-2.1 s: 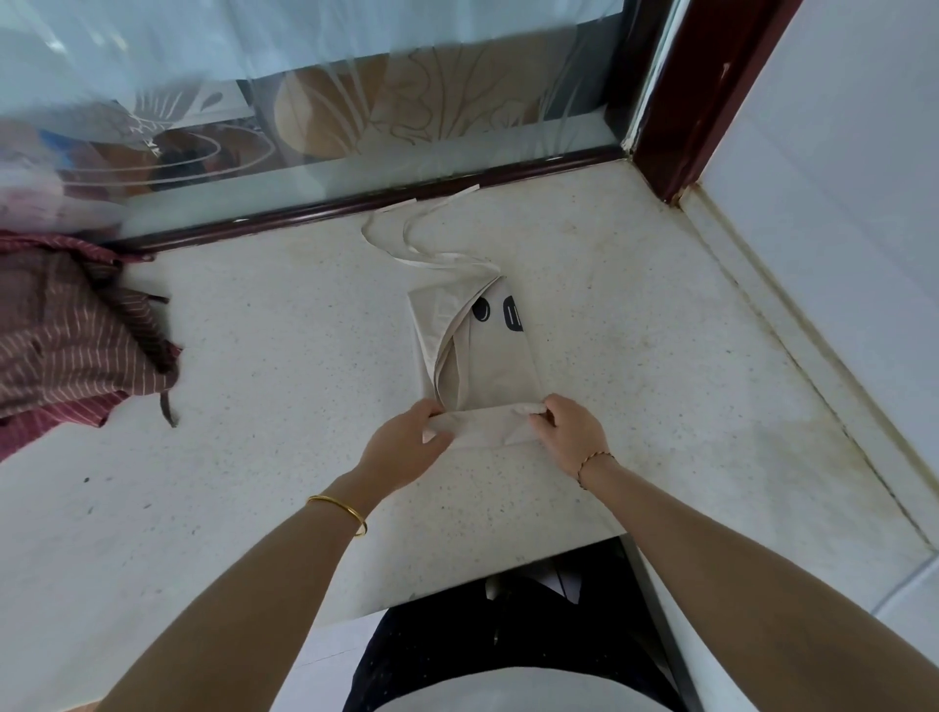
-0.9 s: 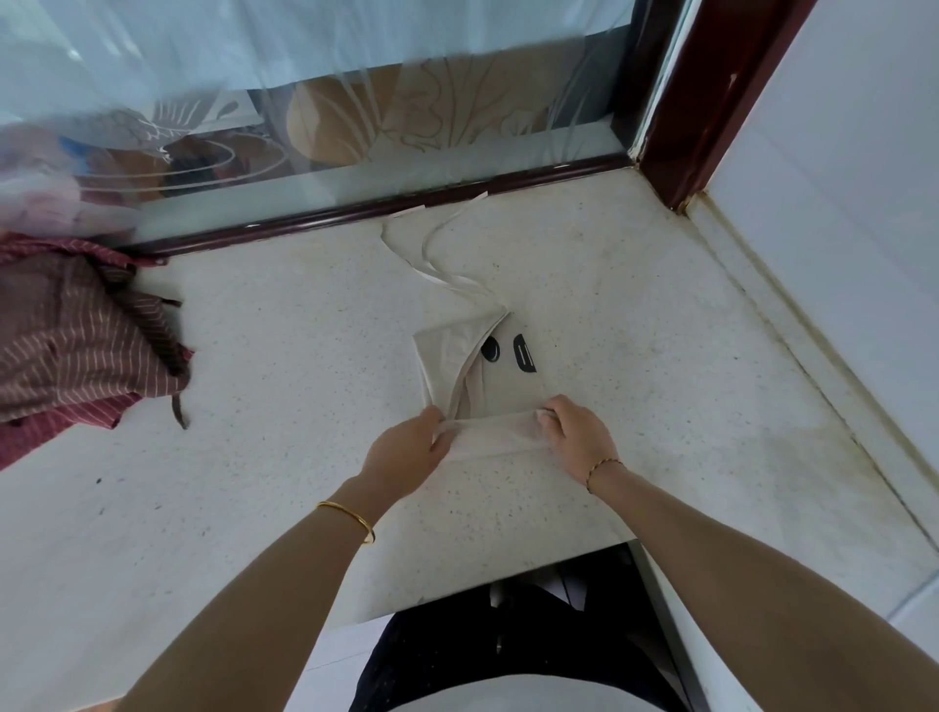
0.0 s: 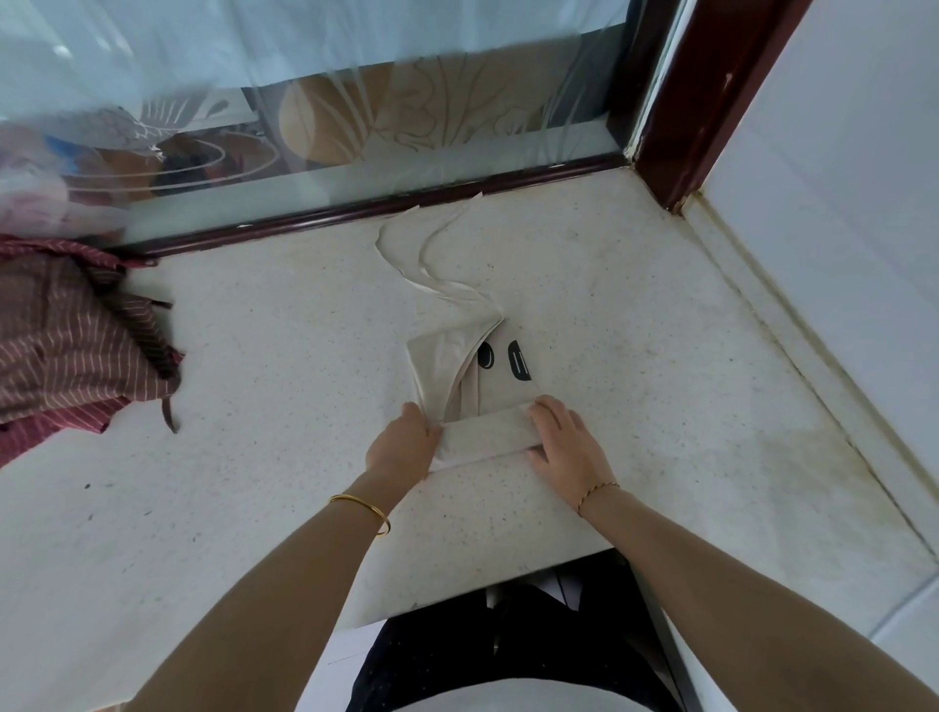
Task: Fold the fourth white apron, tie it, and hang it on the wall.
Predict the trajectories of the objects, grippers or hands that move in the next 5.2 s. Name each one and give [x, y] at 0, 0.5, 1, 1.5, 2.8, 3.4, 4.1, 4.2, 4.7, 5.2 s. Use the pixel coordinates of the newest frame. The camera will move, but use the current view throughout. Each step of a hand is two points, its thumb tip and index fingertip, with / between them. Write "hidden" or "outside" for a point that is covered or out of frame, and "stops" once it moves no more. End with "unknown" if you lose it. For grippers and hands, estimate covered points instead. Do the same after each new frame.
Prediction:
white apron with black print: [474, 396] [478, 403] [482, 418] [483, 416] [484, 426] [466, 398] [466, 360] [470, 356] [483, 337] [488, 326]
left hand: [434, 422]/[420, 431] [454, 437]/[445, 421] [441, 422]/[432, 408] [453, 442]/[445, 423] [466, 427]/[466, 383] [460, 390]/[462, 372] [459, 353]/[452, 354] [456, 336]/[440, 343] [432, 291]/[437, 301] [455, 312]/[458, 318]
right hand: [535, 449]/[534, 419] [529, 409]/[540, 415] [521, 442]/[539, 420] [524, 418]/[538, 411] [507, 414]/[513, 407] [506, 328]/[481, 331] [480, 338]/[498, 356] [486, 333]/[503, 349] [500, 313]/[504, 327] [505, 309]/[514, 329]

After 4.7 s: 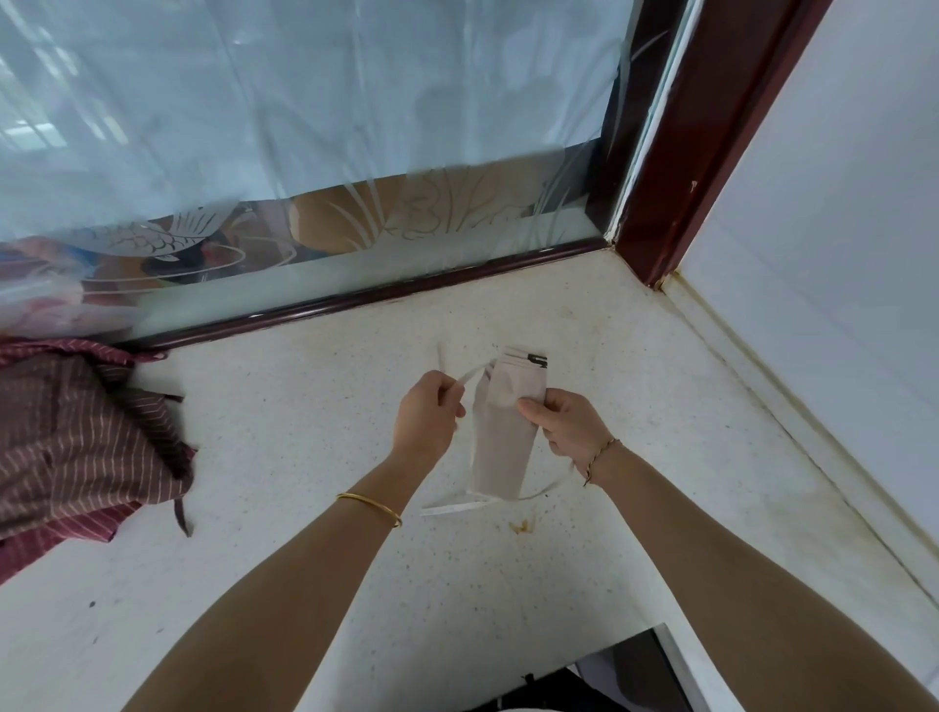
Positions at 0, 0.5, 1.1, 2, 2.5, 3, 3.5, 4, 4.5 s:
white apron with black print: [506, 426] [511, 414] [507, 418] [510, 422] [511, 421] [513, 418] [505, 427] [502, 428] [483, 423]
left hand: [455, 382]/[460, 392] [480, 403]/[483, 409] [449, 394]/[454, 397] [471, 420]/[473, 423] [468, 416]/[472, 418] [500, 431]/[496, 429] [448, 409]/[454, 409] [414, 369]/[419, 369] [476, 407]/[494, 409]
right hand: [521, 402]/[527, 416] [525, 397]/[536, 417] [525, 399]/[533, 413] [527, 397]/[536, 415] [526, 400]/[542, 419] [520, 402]/[534, 422] [524, 406]/[536, 423] [518, 403]/[517, 411] [501, 398]/[493, 401]

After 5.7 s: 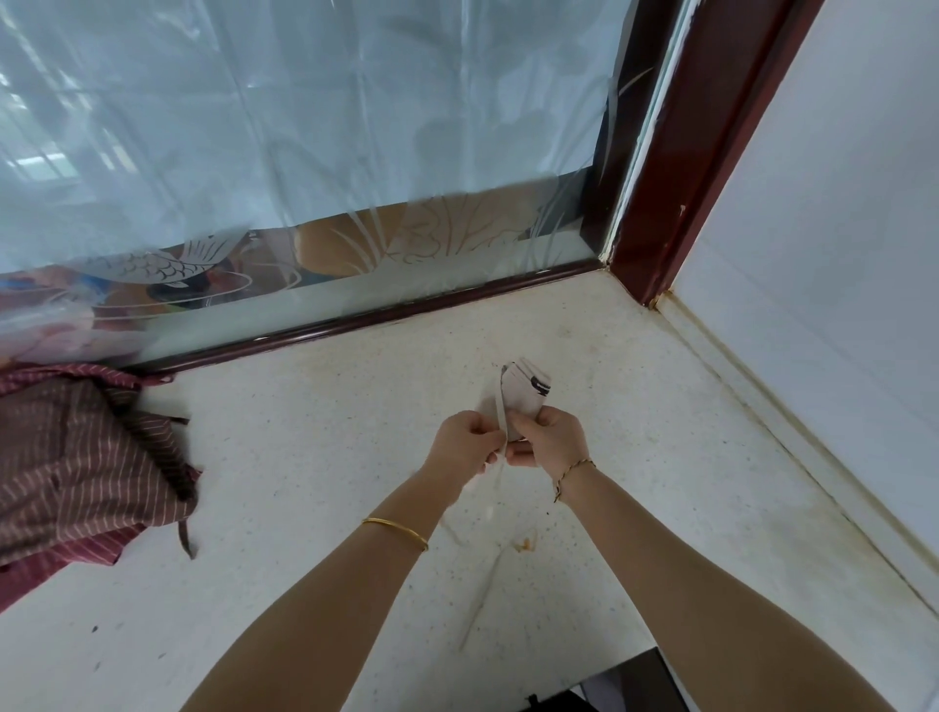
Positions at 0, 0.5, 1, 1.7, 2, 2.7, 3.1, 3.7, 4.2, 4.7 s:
white apron with black print: [509, 411] [510, 412] [501, 413] [500, 415] [495, 417] [501, 416] [496, 423] [471, 502] [493, 517] [501, 519]
left hand: [497, 440]/[498, 438] [501, 440]/[508, 435] [525, 452]/[520, 444] [505, 460]/[522, 440] [504, 449]/[512, 447] [492, 444]/[506, 444] [440, 422]/[455, 416] [459, 454]/[476, 475] [496, 481]/[500, 482] [507, 478]/[508, 488]
right hand: [507, 413]/[510, 428] [515, 421]/[522, 430] [513, 430]/[518, 433] [512, 426]/[518, 436] [510, 426]/[516, 436] [522, 415]/[520, 422] [518, 418]/[522, 427] [500, 536]/[497, 522] [518, 509]/[496, 511] [512, 487]/[509, 474]

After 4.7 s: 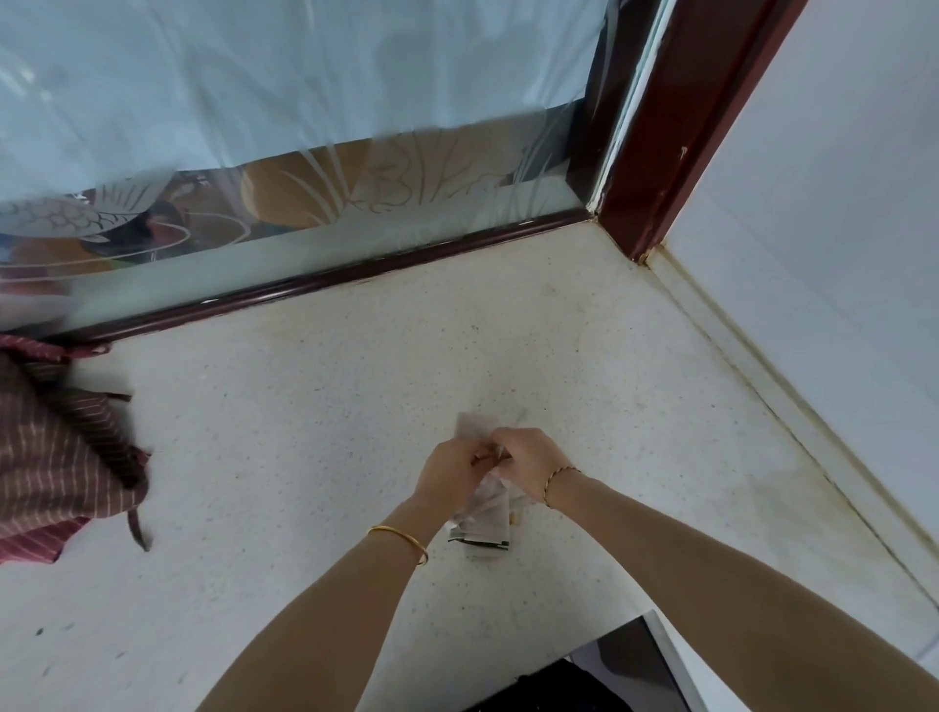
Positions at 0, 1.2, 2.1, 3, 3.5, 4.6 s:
white apron with black print: [484, 495] [485, 493] [478, 500] [473, 495] [470, 487] [467, 509]
left hand: [490, 452]/[491, 461] [484, 474]/[498, 466] [476, 458]/[477, 462] [471, 468]/[475, 479] [456, 463]/[451, 467] [488, 469]/[486, 467]
right hand: [496, 461]/[492, 446] [515, 480]/[525, 496] [492, 467]/[484, 463] [577, 444]/[563, 418] [507, 471]/[511, 480] [521, 411]/[504, 438]

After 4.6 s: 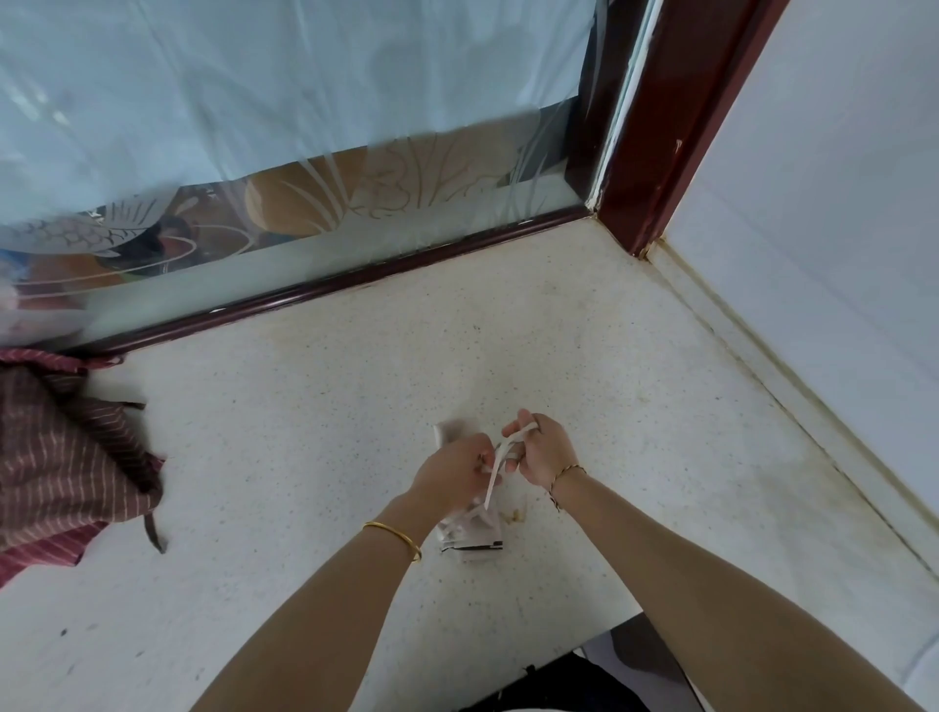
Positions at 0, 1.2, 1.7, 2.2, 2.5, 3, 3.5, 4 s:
white apron with black print: [471, 506] [471, 494] [470, 506] [469, 510] [465, 493] [479, 478] [475, 472] [510, 412]
left hand: [491, 467]/[489, 464] [472, 472]/[472, 457] [475, 448]/[482, 450] [469, 462]/[471, 455] [468, 460]/[464, 462] [455, 461]/[449, 466] [444, 460]/[437, 468] [477, 414]/[474, 415]
right hand: [522, 408]/[506, 435] [557, 413]/[568, 392] [476, 479]/[481, 482] [482, 470]/[471, 460] [488, 465]/[483, 462] [515, 455]/[518, 452] [525, 444]/[530, 446] [562, 367]/[561, 367]

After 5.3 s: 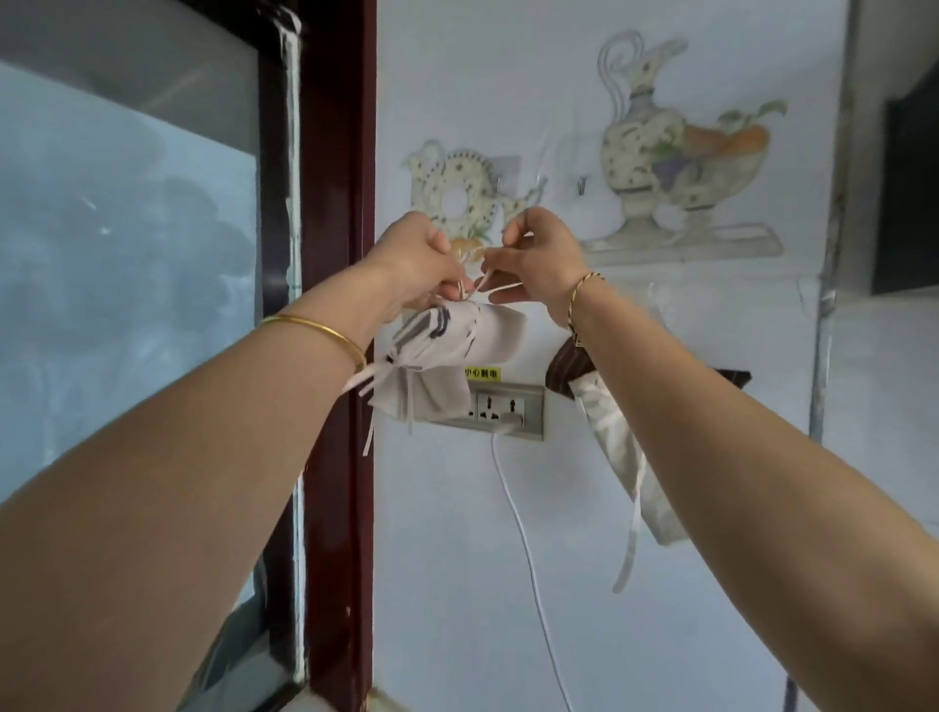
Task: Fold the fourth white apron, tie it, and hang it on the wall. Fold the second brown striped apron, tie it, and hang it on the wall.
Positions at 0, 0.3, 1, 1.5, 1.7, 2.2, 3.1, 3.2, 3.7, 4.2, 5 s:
white apron with black print: [458, 335] [480, 273] [466, 244] [454, 220] [455, 229] [465, 261] [469, 283] [469, 283] hidden hidden hidden
left hand: [457, 277]/[451, 255] [479, 233]/[494, 224] [482, 230]/[485, 227] [429, 218]/[441, 199] [430, 230]/[439, 215] [450, 270]/[460, 260] [362, 340]/[356, 323] [309, 397]/[310, 384] unknown
right hand: [489, 257]/[514, 242] [504, 213]/[519, 203] [490, 184]/[491, 183] [506, 171]/[498, 174] [513, 173]/[498, 173] [521, 201]/[505, 189] [400, 334]/[374, 322] [338, 402]/[312, 391] outside unknown

